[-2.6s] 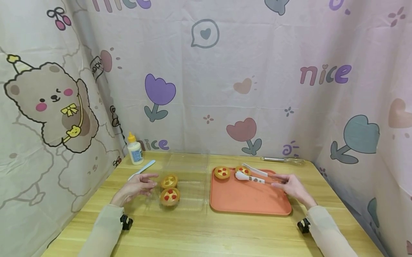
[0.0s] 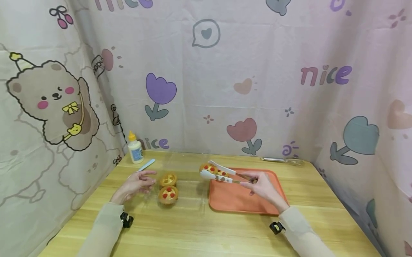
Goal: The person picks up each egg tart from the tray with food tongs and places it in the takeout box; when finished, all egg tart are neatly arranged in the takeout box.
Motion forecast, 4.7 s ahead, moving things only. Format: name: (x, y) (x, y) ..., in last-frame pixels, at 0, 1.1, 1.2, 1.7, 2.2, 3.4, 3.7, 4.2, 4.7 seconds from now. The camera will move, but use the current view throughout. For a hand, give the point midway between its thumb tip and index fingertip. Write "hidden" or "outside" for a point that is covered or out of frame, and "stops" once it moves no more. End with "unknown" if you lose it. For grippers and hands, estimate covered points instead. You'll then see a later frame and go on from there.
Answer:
white-tipped food tongs: (230, 176) (215, 178) (215, 179) (210, 180) (208, 180) (208, 179) (208, 179) (212, 177) (222, 173)
egg tart with red topping: (209, 171) (194, 173) (193, 174) (188, 176) (188, 179) (186, 182) stops
right hand: (235, 180) (219, 182) (218, 183) (213, 183) (210, 182) (209, 181) (210, 181) (214, 179) (225, 176)

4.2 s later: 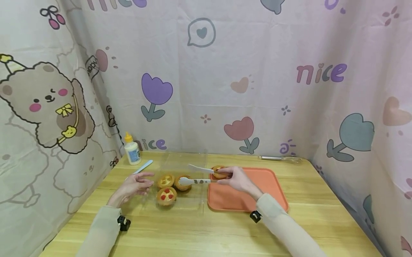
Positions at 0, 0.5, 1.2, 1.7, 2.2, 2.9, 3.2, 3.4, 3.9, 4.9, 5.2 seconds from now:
white-tipped food tongs: (210, 177) (220, 173) (237, 172) (241, 173) (241, 175) (241, 175) (241, 174) (240, 174) (238, 173) (230, 176) (227, 179)
egg tart with red topping: (219, 172) (219, 172) (219, 172) (219, 172) (220, 171) (221, 172) (220, 170) (219, 169) (216, 168) (205, 171) (201, 175)
right hand: (212, 179) (223, 176) (240, 174) (245, 175) (243, 177) (244, 178) (244, 176) (243, 177) (241, 176) (234, 179) (230, 182)

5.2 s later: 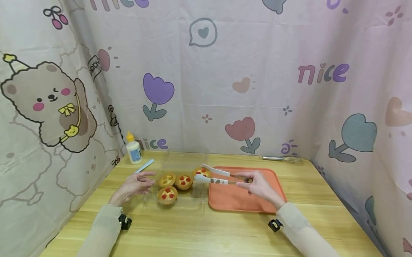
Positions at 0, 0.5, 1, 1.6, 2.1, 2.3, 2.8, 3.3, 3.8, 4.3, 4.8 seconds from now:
white-tipped food tongs: (227, 178) (222, 185) (219, 185) (213, 185) (214, 183) (215, 182) (219, 182) (225, 181) (234, 179) (247, 178) (258, 178)
egg tart with red topping: (202, 175) (196, 183) (192, 188) (189, 193) stops
right hand: (231, 181) (225, 187) (221, 187) (215, 186) (215, 183) (217, 182) (222, 183) (228, 184) (237, 181) (251, 181) (264, 182)

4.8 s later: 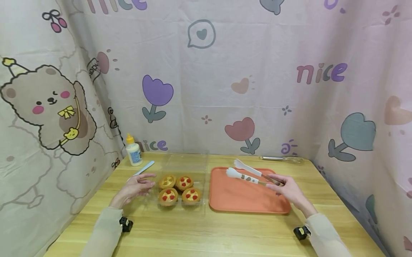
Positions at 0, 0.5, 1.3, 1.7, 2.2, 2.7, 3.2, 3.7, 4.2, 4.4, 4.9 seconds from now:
white-tipped food tongs: (259, 178) (271, 177) (289, 177) (295, 179) (298, 180) (296, 182) stops
right hand: (264, 182) (276, 181) (294, 182) (299, 184) (303, 185) (300, 190) (300, 193) (299, 197) stops

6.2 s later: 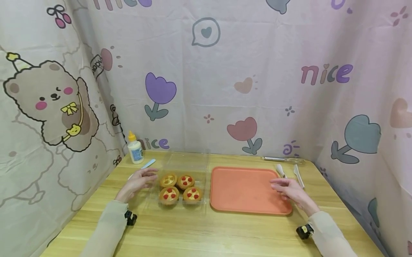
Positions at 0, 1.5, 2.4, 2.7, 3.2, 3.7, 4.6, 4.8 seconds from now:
left hand: (152, 174) (154, 167) (156, 165) (155, 164) (156, 161) (153, 161) (149, 160) (148, 160)
right hand: (269, 186) (204, 171) (203, 168) (202, 167) (204, 164) (202, 167) stops

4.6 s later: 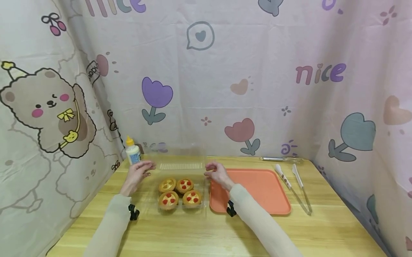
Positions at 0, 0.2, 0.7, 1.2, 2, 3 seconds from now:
clear plastic takeout box: (178, 184) (178, 185) (178, 188) (177, 191) stops
left hand: (147, 164) (146, 164) (144, 168) (143, 178) (143, 190) (143, 194)
right hand: (201, 172) (203, 170) (203, 169) (202, 178) (201, 190) (201, 195)

